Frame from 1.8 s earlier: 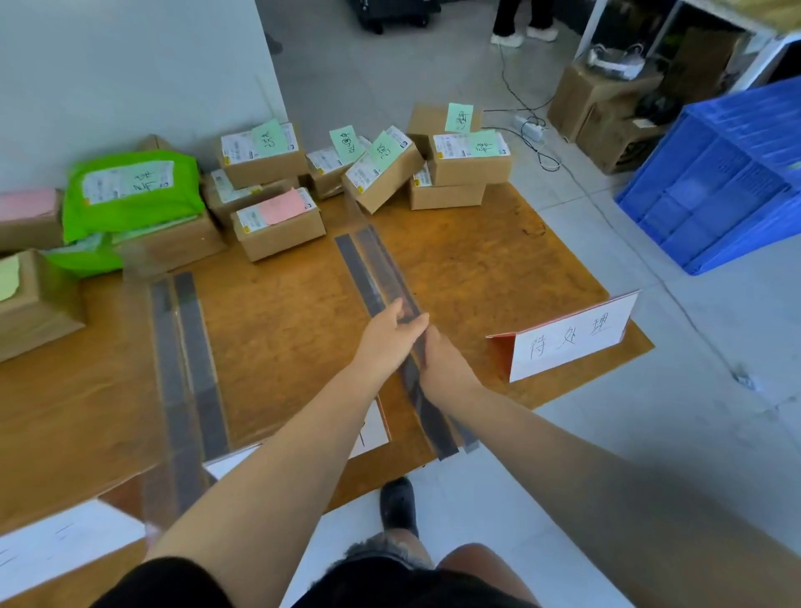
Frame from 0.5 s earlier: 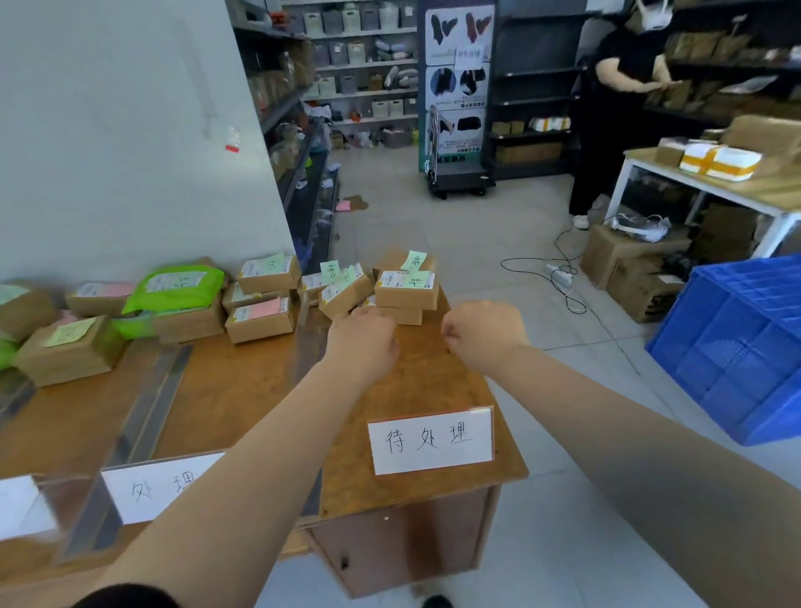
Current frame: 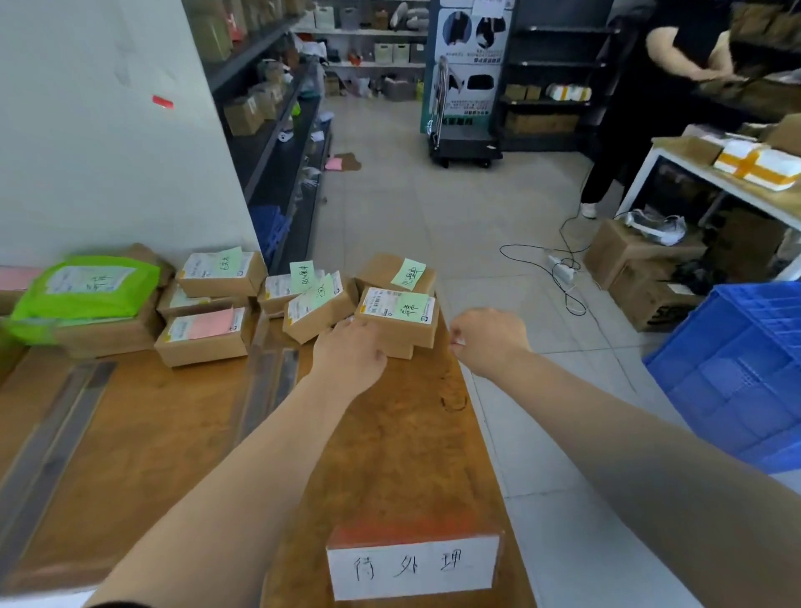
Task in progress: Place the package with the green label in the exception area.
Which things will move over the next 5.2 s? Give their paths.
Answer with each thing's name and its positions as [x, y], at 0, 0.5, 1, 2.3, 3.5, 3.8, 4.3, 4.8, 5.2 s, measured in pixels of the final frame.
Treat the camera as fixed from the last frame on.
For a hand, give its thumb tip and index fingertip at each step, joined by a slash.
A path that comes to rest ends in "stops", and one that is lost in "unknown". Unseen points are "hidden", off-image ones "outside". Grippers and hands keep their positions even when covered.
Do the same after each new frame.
flat cardboard box with green 异常 note: [397, 315] [397, 315] [392, 320] [421, 326] [393, 373] [390, 384] [379, 412] [237, 521] outside
small cardboard box with green 待处理 note: [398, 350] [398, 350] hidden [373, 349] [342, 424] [344, 435] [337, 459] [347, 447] [347, 447]
left hand: [379, 341]/[375, 324] [371, 323]/[360, 301] [388, 321]/[354, 317] [386, 355]/[351, 349] [343, 442]/[312, 418] [344, 462]/[313, 436] [332, 491]/[307, 468] outside/[175, 555] outside
right hand: [454, 333]/[454, 339] [426, 303]/[430, 305] [400, 310]/[406, 303] [430, 325]/[426, 319] [406, 375]/[405, 371] [394, 389]/[401, 385] [385, 424]/[397, 412] [250, 554]/[247, 526] outside

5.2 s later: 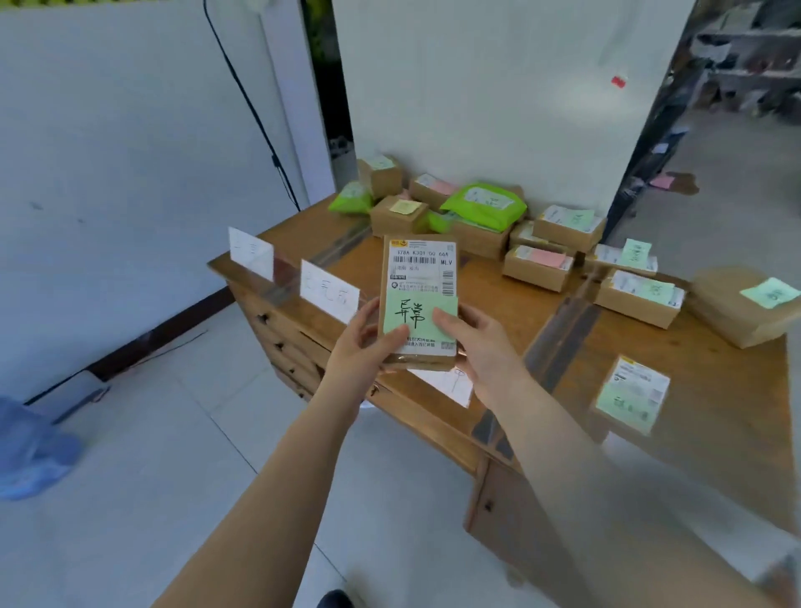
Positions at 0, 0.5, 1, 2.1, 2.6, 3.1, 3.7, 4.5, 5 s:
flat cardboard box with green 异常 note: [419, 301] [232, 258] [215, 214] [273, 212] [276, 232] stops
green mailer bag with green note: [352, 199] [352, 199] [352, 199] [352, 199] [352, 199] [352, 199] [356, 199] [329, 200] [314, 231]
left hand: [408, 327]/[387, 299] [211, 275]/[205, 256] [197, 223]/[194, 213] [257, 210]/[263, 210] [266, 224]/[272, 223] [318, 169]/[324, 163] [346, 198]/[343, 198] [307, 190]/[312, 185] [281, 219]/[291, 213]
right hand: [429, 315]/[429, 302] [234, 267]/[251, 257] [216, 217]/[232, 214] [266, 215]/[277, 217] [275, 226]/[291, 231] [336, 166]/[352, 162] [351, 201]/[366, 206] [315, 196]/[334, 201] [291, 224]/[313, 223]

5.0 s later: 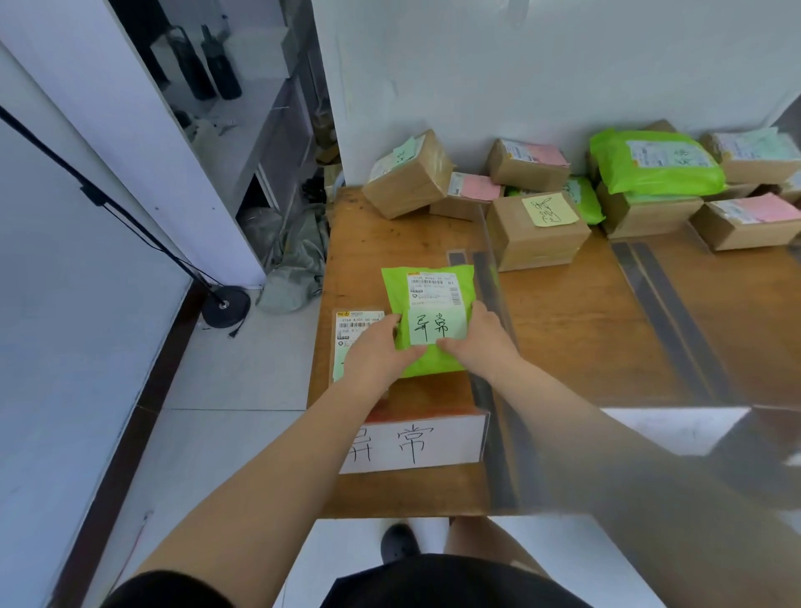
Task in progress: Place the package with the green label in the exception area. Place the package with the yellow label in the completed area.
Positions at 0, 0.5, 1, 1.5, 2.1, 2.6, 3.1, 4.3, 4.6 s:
green mailer bag with green note: [432, 317] [429, 347] stops
tall cardboard box with green 异常 note: [408, 174] [408, 174] [408, 174] [406, 169] [382, 174] [360, 233] [361, 253] stops
left hand: [425, 343]/[407, 315] [416, 369]/[403, 345] [401, 211]/[379, 200] [409, 164]/[399, 183] [389, 184]/[376, 177] [350, 251]/[340, 233] [343, 271]/[341, 251] [573, 244]/[562, 204] [591, 263]/[580, 232]
right hand: [438, 339]/[465, 313] [438, 375]/[461, 344] [428, 200]/[446, 185] [418, 143]/[429, 135] [397, 179]/[419, 160] [367, 244]/[391, 232] [363, 267]/[388, 255] [649, 245]/[640, 200] [664, 264]/[662, 210]

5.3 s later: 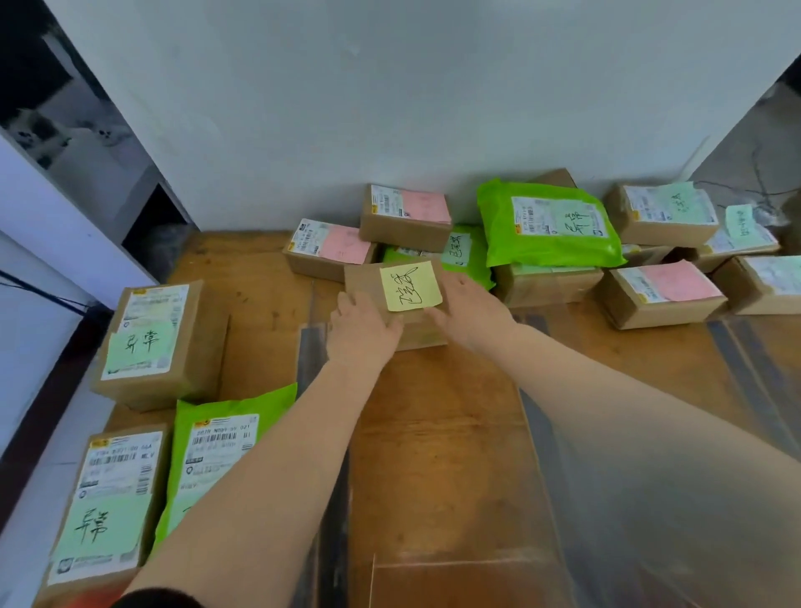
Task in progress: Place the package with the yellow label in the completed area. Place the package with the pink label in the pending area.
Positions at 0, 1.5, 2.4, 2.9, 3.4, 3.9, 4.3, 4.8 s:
cardboard box with yellow note: [398, 301] [427, 427] [416, 458] [419, 441] stops
small cardboard box with pink note: [329, 249] [329, 249] [329, 249] [329, 249] [339, 250] [328, 248] [325, 233] [301, 177]
small cardboard box with pink note: [405, 217] [405, 217] [405, 217] [405, 217] [404, 216] [390, 227] [386, 230] [408, 160]
left hand: [396, 314]/[361, 293] [436, 500]/[388, 435] [413, 478]/[387, 429] [377, 273]/[344, 241] [335, 252]/[312, 239] [331, 254]/[284, 242] [327, 228]/[284, 207] [279, 172]/[226, 144]
right hand: [424, 305]/[436, 263] [463, 483]/[489, 427] [435, 482]/[462, 422] [424, 281]/[447, 242] [417, 208]/[442, 192] [392, 223]/[431, 221] [379, 234]/[399, 234] [425, 174]/[422, 192]

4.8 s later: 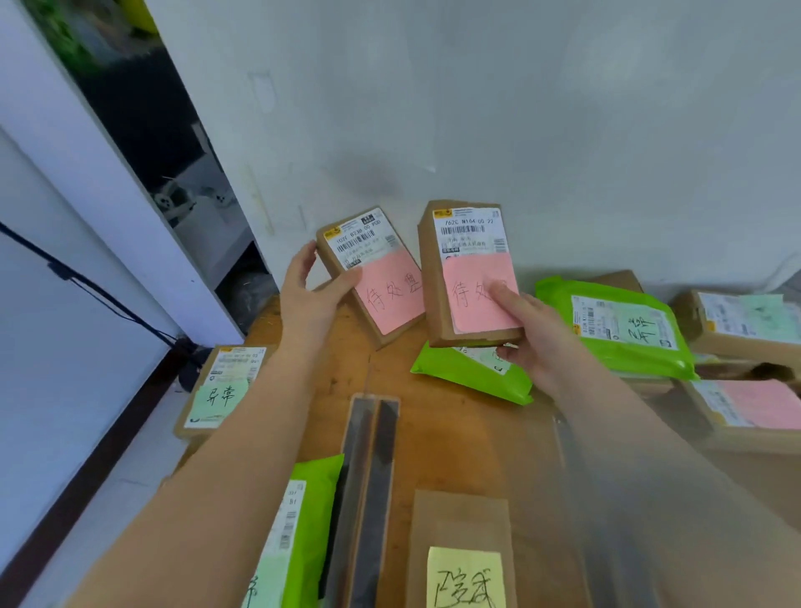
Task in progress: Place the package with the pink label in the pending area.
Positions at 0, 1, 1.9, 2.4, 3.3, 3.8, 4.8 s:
small cardboard box with pink note: [374, 275] outside hidden hidden hidden outside outside
small cardboard box with pink note: [471, 272] outside hidden hidden hidden outside outside
left hand: [356, 272]/[317, 244] outside unknown
right hand: [485, 286]/[481, 298] outside unknown

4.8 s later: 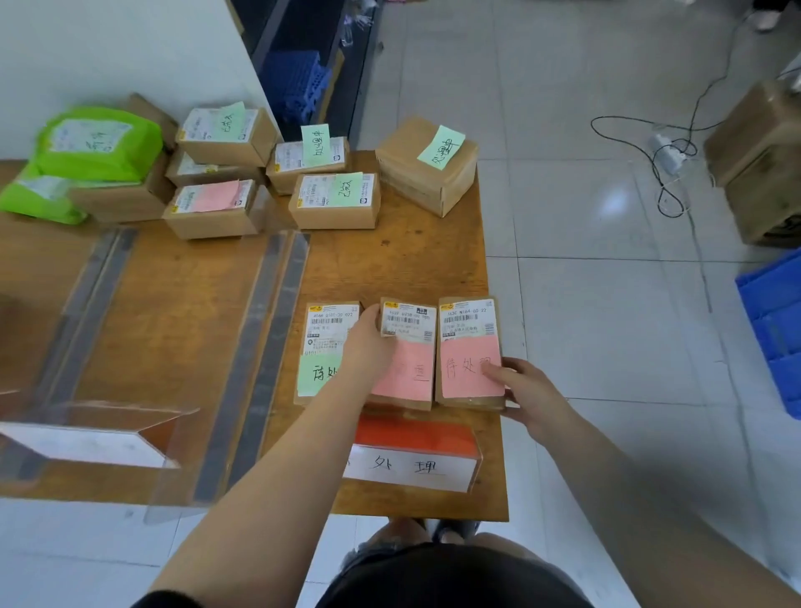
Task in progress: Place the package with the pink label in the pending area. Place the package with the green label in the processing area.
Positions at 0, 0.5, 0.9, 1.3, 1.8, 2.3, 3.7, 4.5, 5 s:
small cardboard box with pink note: [404, 353] [404, 356] [395, 352] [386, 349] [386, 349] [386, 349] [386, 349] hidden hidden
plain cardboard box with green 处理中 note: [427, 164] [427, 164] [427, 164] [427, 164] [427, 160] [420, 158] outside hidden outside
left hand: [389, 332]/[386, 303] [400, 347]/[391, 305] [464, 287]/[439, 244] [495, 238]/[462, 210] [440, 159]/[401, 166] [431, 145]/[390, 155] unknown
right hand: [479, 366]/[489, 361] [476, 363]/[488, 349] [535, 271]/[537, 233] [540, 210]/[532, 171] [458, 149]/[461, 130] [439, 134]/[436, 135] unknown

